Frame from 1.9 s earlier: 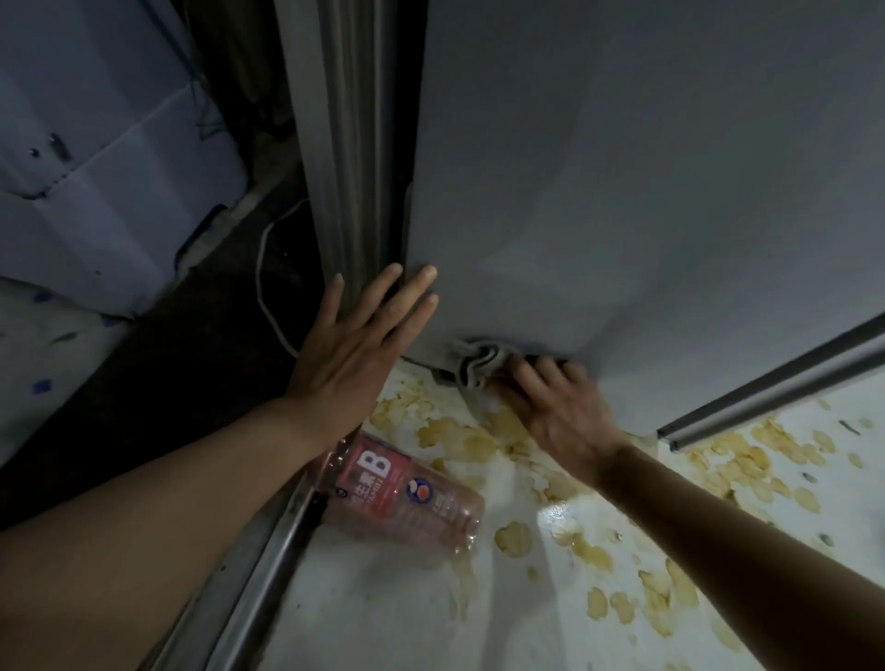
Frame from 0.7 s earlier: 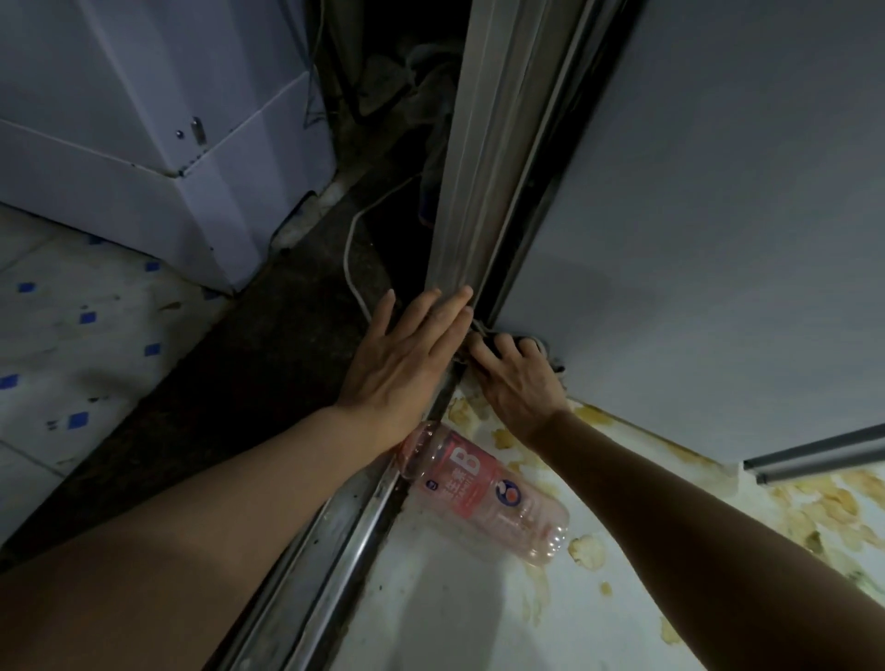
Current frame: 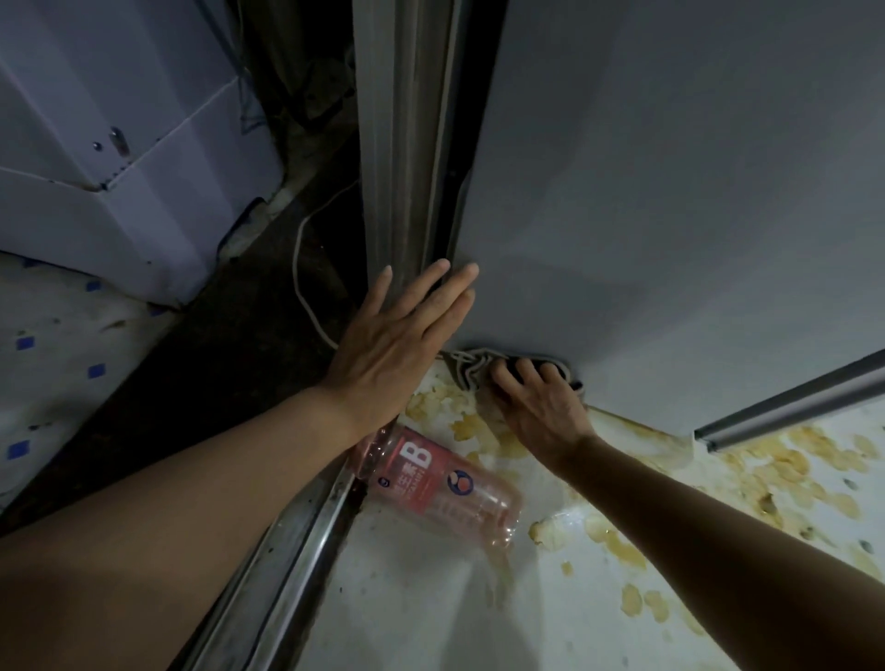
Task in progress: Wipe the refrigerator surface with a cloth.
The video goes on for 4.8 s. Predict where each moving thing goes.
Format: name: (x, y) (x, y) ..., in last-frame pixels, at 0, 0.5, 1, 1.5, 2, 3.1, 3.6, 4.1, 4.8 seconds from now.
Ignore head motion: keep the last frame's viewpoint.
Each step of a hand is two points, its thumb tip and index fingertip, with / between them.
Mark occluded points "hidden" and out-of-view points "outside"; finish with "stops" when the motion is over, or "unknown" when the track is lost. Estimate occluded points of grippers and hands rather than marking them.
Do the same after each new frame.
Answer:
gray cleaning cloth: (492, 365) (488, 363) (627, 416) (715, 448) (785, 473) (777, 420) outside outside hidden
left hand: (410, 339)/(464, 283) (419, 344)/(468, 286) (578, 360)/(635, 334) (561, 389)/(639, 332) (745, 423)/outside (770, 366)/outside outside outside unknown
right hand: (514, 411)/(481, 381) (506, 402)/(474, 372) (646, 462)/(621, 431) (718, 469)/(696, 431) (791, 494)/(806, 446) (751, 427)/(799, 410) outside outside unknown

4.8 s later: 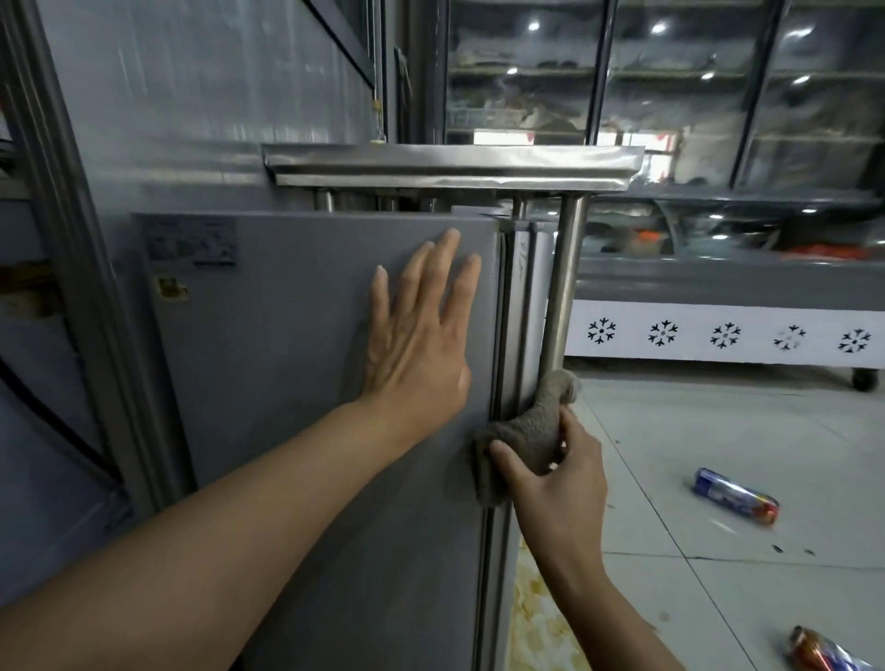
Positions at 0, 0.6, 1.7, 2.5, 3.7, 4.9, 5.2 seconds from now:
gray cleaning cloth: (526, 434) (518, 408) (576, 246) outside (753, 27) (556, 161) (534, 212)
left hand: (449, 355)/(468, 251) (466, 316)/(470, 215) (458, 252)/(465, 229) outside (694, 30)/(624, 38) (648, 169)/(579, 110) (641, 219)/(574, 178)
right hand: (492, 445)/(550, 401) (503, 411)/(540, 408) (585, 226)/(573, 221) outside (786, 25)/(726, 28) (591, 183)/(551, 158) (562, 235)/(547, 217)

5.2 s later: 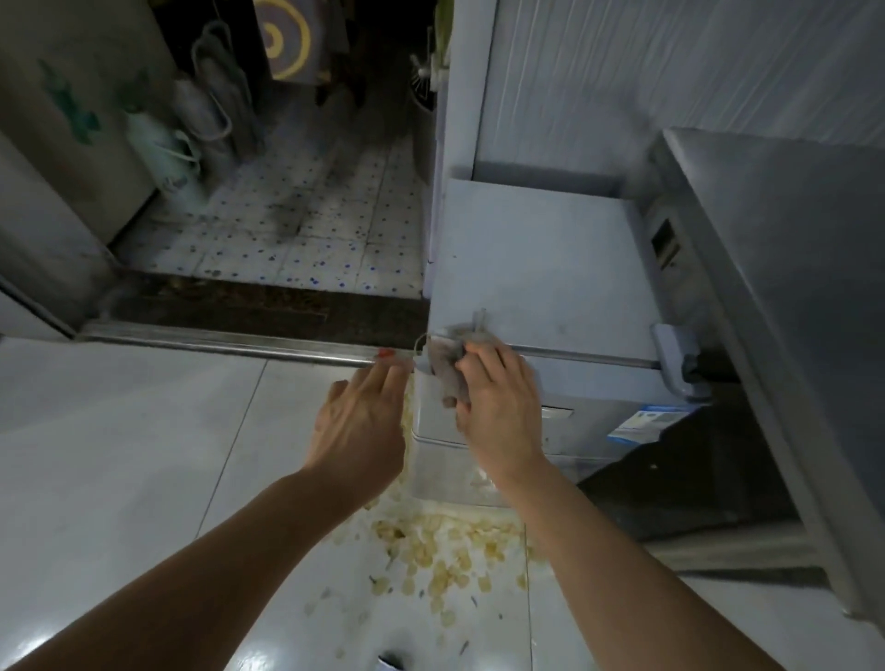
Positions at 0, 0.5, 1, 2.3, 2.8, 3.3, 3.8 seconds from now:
gray cleaning cloth: (451, 360) (630, 377) (621, 378) (660, 410) (583, 397) (509, 385) (423, 392)
left hand: (395, 418)/(412, 359) (430, 427)/(470, 365) (425, 429)/(466, 367) (436, 397)/(434, 363) (426, 406)/(423, 375) (416, 420)/(408, 395) (375, 418)/(355, 385)
right hand: (463, 395)/(462, 374) (629, 420)/(648, 385) (612, 423)/(632, 390) (629, 431)/(651, 416) (572, 417)/(583, 404) (511, 409)/(516, 393) (426, 413)/(402, 388)

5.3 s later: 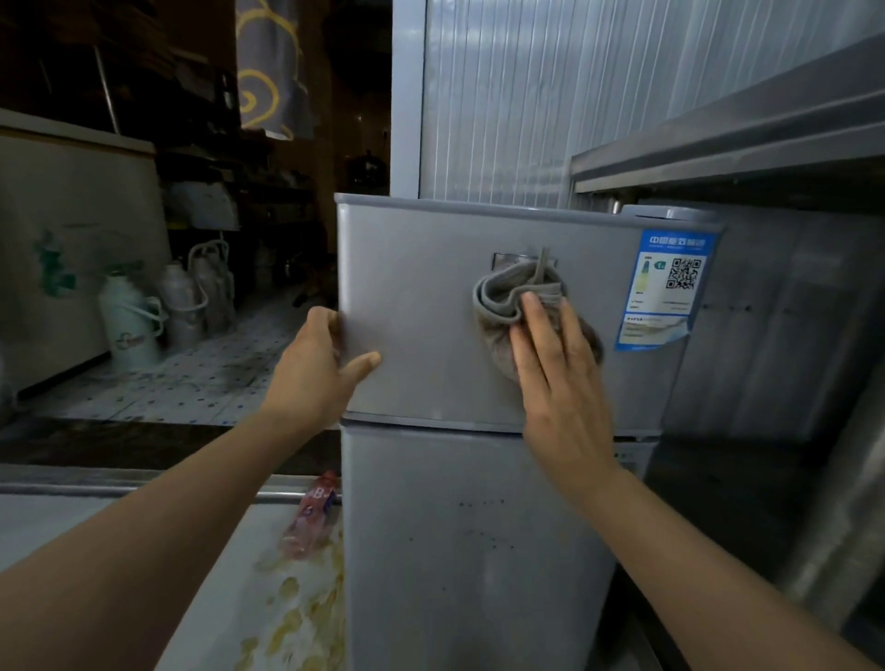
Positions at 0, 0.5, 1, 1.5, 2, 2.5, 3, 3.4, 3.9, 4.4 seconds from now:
gray cleaning cloth: (520, 307) (660, 382) (608, 421) (602, 413) (476, 406) (641, 428) (451, 403) (451, 407) (349, 427) (387, 435)
left hand: (377, 350)/(345, 330) (377, 350)/(346, 330) (373, 400)/(343, 379) (373, 400)/(343, 382) (374, 399)/(344, 382) (374, 400)/(345, 382) (356, 405)/(352, 380) (309, 452)/(327, 390) (273, 468)/(288, 418) (309, 470)/(322, 424)
right hand: (540, 356)/(526, 311) (629, 444)/(670, 385) (591, 458)/(606, 437) (593, 462)/(606, 438) (457, 431)/(458, 425) (634, 466)/(645, 435) (443, 434)/(438, 427) (453, 434)/(449, 415) (351, 468)/(333, 445) (409, 472)/(380, 438)

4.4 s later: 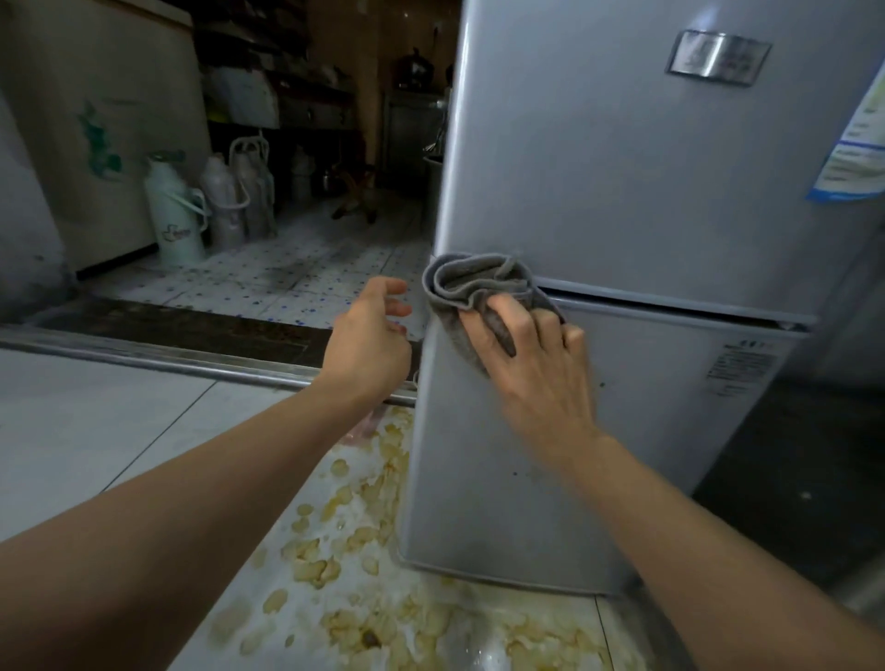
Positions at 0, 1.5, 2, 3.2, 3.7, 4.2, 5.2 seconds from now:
gray cleaning cloth: (484, 293) (601, 447) (544, 408) (427, 393) (427, 469) (505, 401) (616, 442)
left hand: (390, 328)/(404, 282) (449, 371)/(423, 352) (449, 372)/(426, 356) (369, 417)/(387, 386) (362, 437)/(372, 415) (428, 445)/(417, 424) (436, 441)/(412, 425)
right hand: (507, 337)/(475, 296) (586, 473)/(585, 453) (546, 442)/(523, 413) (444, 419)/(416, 397) (432, 516)/(403, 486) (499, 429)/(487, 412) (628, 464)/(622, 444)

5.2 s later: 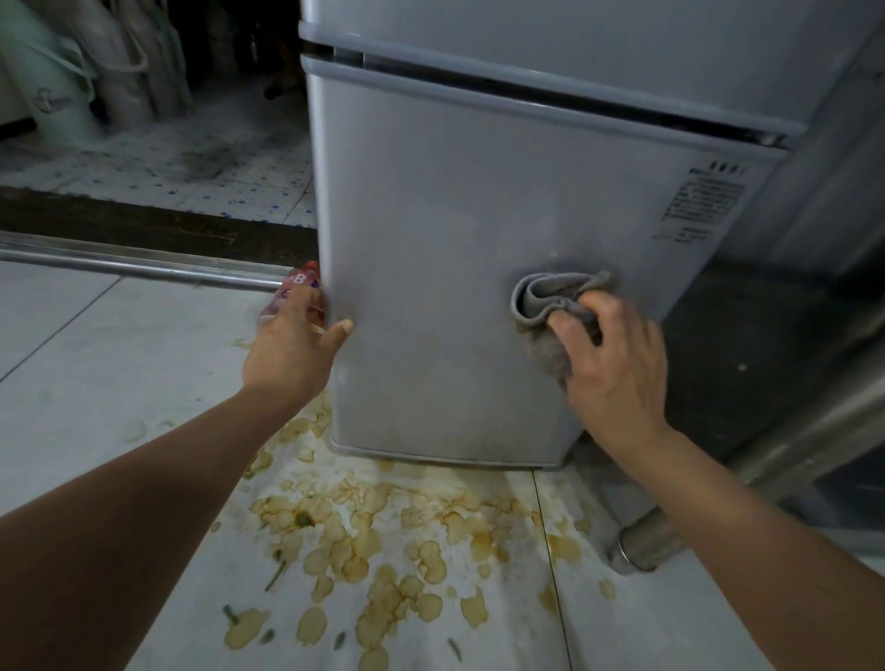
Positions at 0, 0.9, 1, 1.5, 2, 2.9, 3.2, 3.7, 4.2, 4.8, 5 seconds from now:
gray cleaning cloth: (556, 307) (620, 365) (605, 386) (592, 395) (546, 377) (417, 371) (373, 413) (351, 405) (405, 449) (423, 442) (505, 451)
left hand: (352, 316)/(326, 300) (348, 356)/(330, 324) (349, 355)/(331, 324) (348, 361)/(333, 347) (346, 376)/(334, 372) (310, 408)/(337, 376) (303, 422)/(334, 379) (272, 434)/(296, 397) (299, 438)/(321, 401) (317, 426)/(335, 388) (327, 426)/(335, 388)
right hand: (568, 331)/(562, 308) (594, 397)/(620, 360) (576, 422)/(609, 386) (568, 421)/(588, 394) (532, 402)/(539, 380) (437, 393)/(409, 378) (393, 451)/(363, 426) (357, 437)/(330, 410) (424, 486)/(389, 459) (436, 473)/(407, 454) (538, 490)/(509, 465)

